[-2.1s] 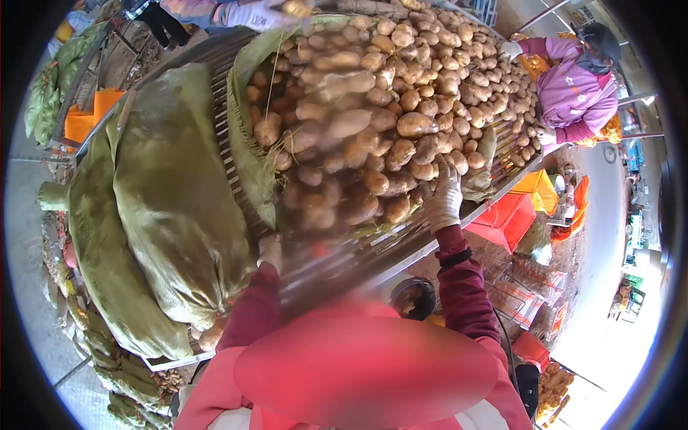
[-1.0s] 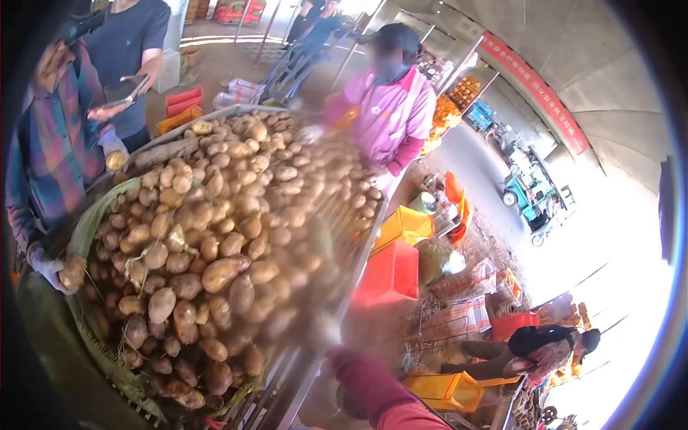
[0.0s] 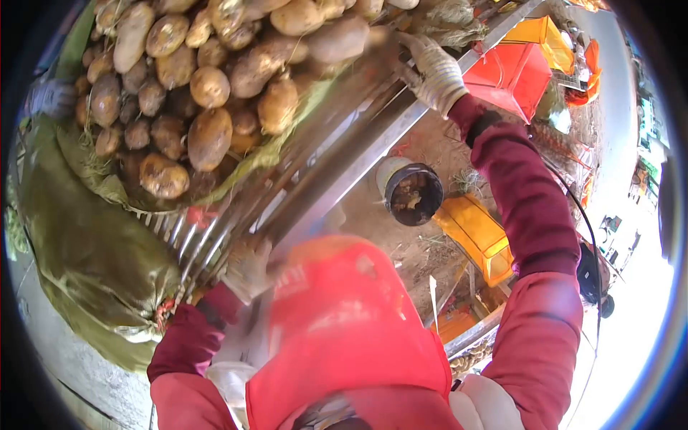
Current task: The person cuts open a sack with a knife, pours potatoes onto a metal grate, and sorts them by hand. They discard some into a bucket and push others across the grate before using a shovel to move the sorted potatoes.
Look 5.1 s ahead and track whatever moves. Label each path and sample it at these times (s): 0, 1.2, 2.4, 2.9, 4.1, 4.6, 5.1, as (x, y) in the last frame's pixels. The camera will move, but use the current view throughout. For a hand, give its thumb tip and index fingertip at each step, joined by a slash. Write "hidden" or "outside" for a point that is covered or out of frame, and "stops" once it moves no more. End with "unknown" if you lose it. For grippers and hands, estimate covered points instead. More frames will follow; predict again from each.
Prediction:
bucket with black interior: (411, 191) (411, 191) (414, 199) (425, 212) (425, 213) (423, 213) (469, 245)
left hand: (281, 263)/(272, 237) (258, 261)/(232, 231) (155, 279)/(136, 264) (185, 267)/(166, 255) (202, 263)/(185, 246) (221, 254)/(202, 240) (274, 244)/(246, 234)
right hand: (395, 57)/(399, 31) (462, 121)/(477, 110) (436, 205)/(437, 202) (441, 221)/(453, 218) (422, 221)/(426, 214) (392, 213)/(392, 208) (477, 218)/(457, 198)

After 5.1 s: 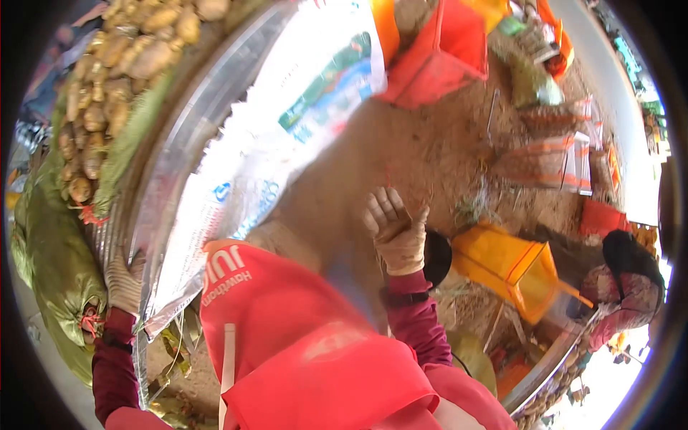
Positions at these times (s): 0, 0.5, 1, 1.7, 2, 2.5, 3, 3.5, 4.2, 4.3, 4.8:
rolled green sack tied with red string: hidden outside outside outside outside (139, 161) (132, 212) stops
left hand: (140, 253)/(123, 241) (139, 264)/(126, 261) (134, 258)/(124, 243) (157, 108)/(148, 112) (159, 53)/(132, 67) (125, 201)/(106, 191) (160, 65)/(150, 49) (214, 38)/(206, 52) (211, 37)/(205, 52) stops
right hand: (429, 207)/(387, 189) (367, 87)/(296, 87) outside outside outside (159, 48)/(137, 54) outside outside outside outside outside

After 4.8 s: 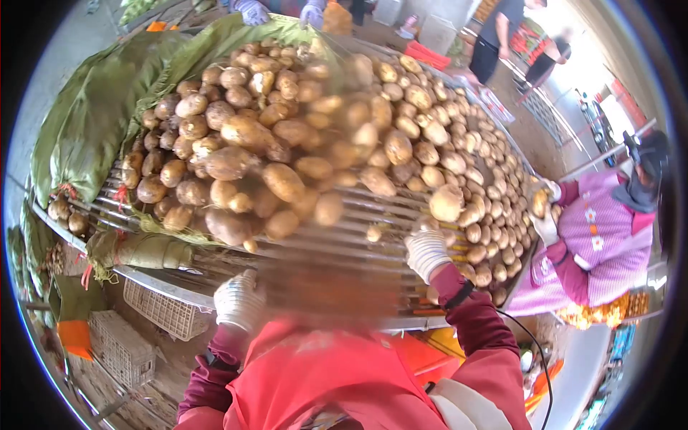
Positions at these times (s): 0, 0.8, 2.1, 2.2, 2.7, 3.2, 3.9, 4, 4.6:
large knobby potato: hidden hidden (310, 151) (310, 151) (323, 157) (363, 201) (343, 233) (321, 234) (285, 231)
right hand: (410, 249)/(411, 243) (387, 196)/(388, 186) (333, 180)/(345, 162) (328, 169)/(344, 147) (318, 168)/(331, 157) (379, 232)/(370, 210) (372, 226)/(350, 225) (351, 225)/(335, 227) (311, 228)/(294, 233)

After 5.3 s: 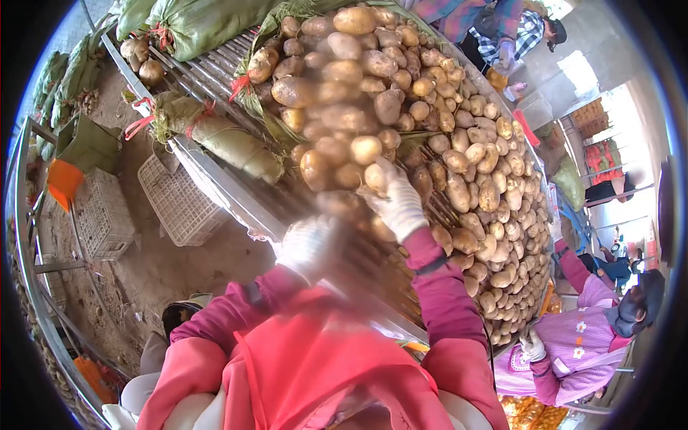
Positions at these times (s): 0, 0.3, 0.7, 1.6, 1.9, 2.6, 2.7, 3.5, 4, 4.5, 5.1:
dark brown oval potato: (339, 204) (340, 206) (339, 208) hidden hidden (195, 317) (202, 341) hidden hidden hidden hidden
round yellow potato: (377, 177) (425, 242) hidden hidden hidden hidden hidden hidden hidden hidden hidden
large pale potato: hidden hidden hidden (422, 243) (412, 256) hidden hidden hidden hidden hidden hidden
rough oblong potato: hidden hidden hidden hidden hidden hidden hidden (418, 187) (418, 187) (418, 213) (412, 172)
left hand: (341, 239)/(332, 231) (338, 236)/(334, 215) (338, 236)/(338, 211) (342, 244)/(338, 237) (358, 274)/(371, 234) (197, 322)/(189, 314) (203, 340)/(201, 337) (179, 223)/(172, 206) (263, 174)/(270, 150) (264, 169)/(271, 150) (264, 166)/(271, 150)
right hand: (364, 193)/(380, 158) (426, 255)/(433, 227) (426, 253)/(442, 232) (423, 258)/(417, 238) (405, 273)/(415, 252) (312, 272)/(316, 238) (318, 272)/(323, 240) (325, 279)/(333, 265) (354, 251)/(362, 234) (410, 221)/(422, 202) (422, 173)/(417, 171)

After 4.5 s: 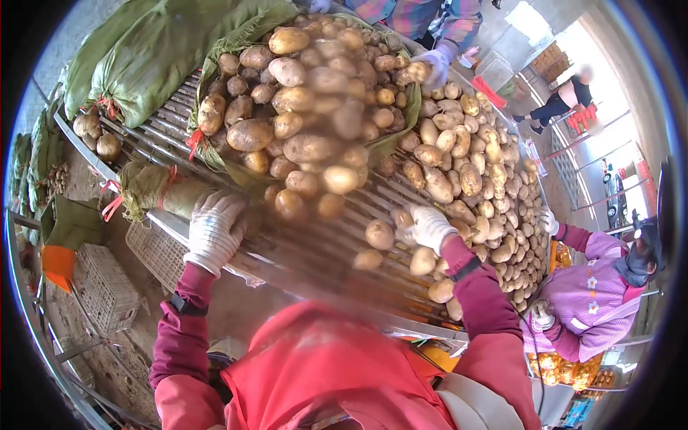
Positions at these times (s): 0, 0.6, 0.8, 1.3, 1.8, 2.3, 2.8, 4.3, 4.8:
rough oblong potato: (403, 220) (387, 179) (395, 181) (405, 193) hidden hidden hidden hidden hidden
smooth yellow oval potato: (341, 178) (341, 178) (341, 178) (341, 178) (351, 184) (437, 227) hidden hidden hidden
right hand: (397, 229)/(404, 207) (397, 177)/(392, 177) (409, 180)/(393, 175) (421, 181)/(403, 182) (353, 197)/(352, 165) (439, 243)/(442, 216) (429, 279)/(433, 258) (403, 187)/(395, 167) (357, 117)/(374, 101)

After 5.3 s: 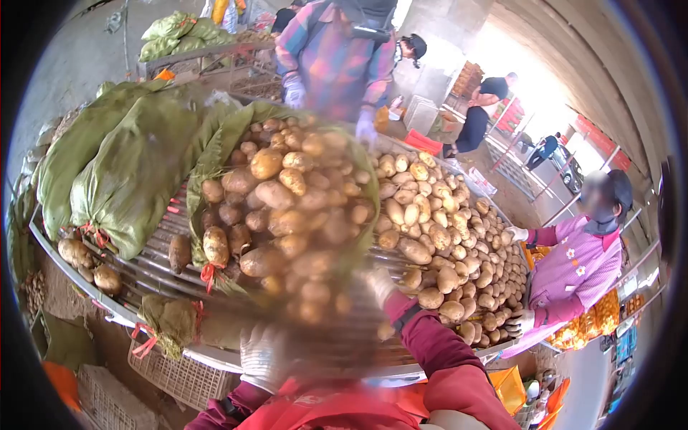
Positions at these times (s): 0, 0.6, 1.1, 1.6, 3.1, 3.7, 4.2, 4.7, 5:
cut-open green sack holding potatoes: (285, 204) (277, 213) (277, 233) (270, 224) (273, 205) (281, 215) (283, 216) (272, 213) (270, 213)
large brown potato: hidden hidden (262, 264) (262, 264) (260, 233) (371, 235) (398, 245) hidden hidden
left hand: (290, 346)/(285, 332) (289, 341)/(284, 329) (286, 325)/(283, 293) (284, 311)/(282, 305) stops
right hand: (353, 268)/(359, 263) (335, 271)/(335, 272) (344, 268)/(346, 270) (347, 267)/(351, 259) (271, 263)/(258, 244) (398, 229)/(377, 215) (418, 240)/(399, 227) (352, 222)/(353, 211) (283, 246)/(285, 224)

